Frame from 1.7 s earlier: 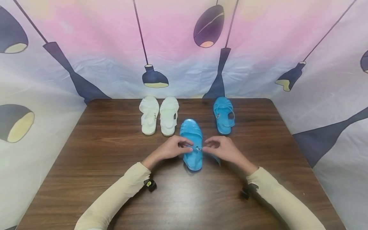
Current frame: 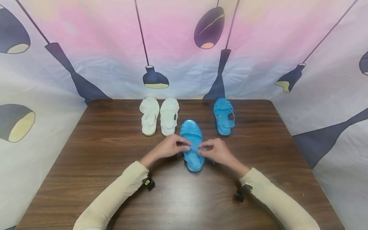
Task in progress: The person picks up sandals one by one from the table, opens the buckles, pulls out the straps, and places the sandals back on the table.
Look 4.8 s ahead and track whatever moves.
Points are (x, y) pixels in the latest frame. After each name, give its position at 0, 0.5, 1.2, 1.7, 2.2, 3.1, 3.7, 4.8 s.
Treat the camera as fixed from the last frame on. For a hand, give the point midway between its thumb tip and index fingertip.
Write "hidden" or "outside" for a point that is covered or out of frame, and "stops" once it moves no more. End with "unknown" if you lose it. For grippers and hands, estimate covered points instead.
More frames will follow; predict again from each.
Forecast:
left hand: (187, 148) (191, 147) (190, 148) (194, 150) (186, 148) (180, 142) (192, 139) (182, 155)

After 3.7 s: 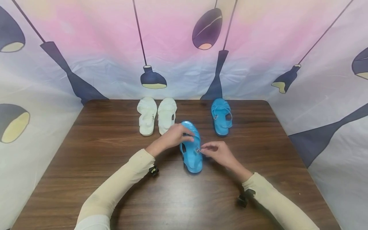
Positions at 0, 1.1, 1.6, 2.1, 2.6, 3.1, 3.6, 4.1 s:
blue sandal: (191, 147) (191, 147) (191, 147) (193, 145) (201, 137) (215, 125) (222, 121) (214, 113)
left hand: (190, 139) (180, 155) (185, 155) (188, 155) (196, 147) (208, 132) (214, 127) (206, 118)
right hand: (197, 150) (193, 153) (192, 155) (196, 152) (204, 145) (219, 133) (225, 128) (216, 119)

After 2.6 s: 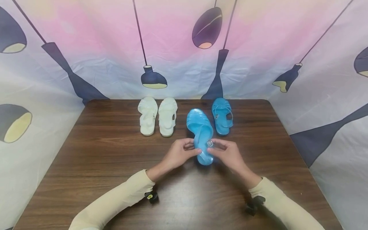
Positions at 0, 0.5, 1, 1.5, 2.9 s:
blue sandal: (201, 136) (216, 125) (222, 121) (214, 112) (201, 115)
left hand: (196, 147) (208, 132) (214, 127) (206, 118) (194, 117)
right hand: (204, 144) (219, 132) (225, 128) (217, 118) (200, 118)

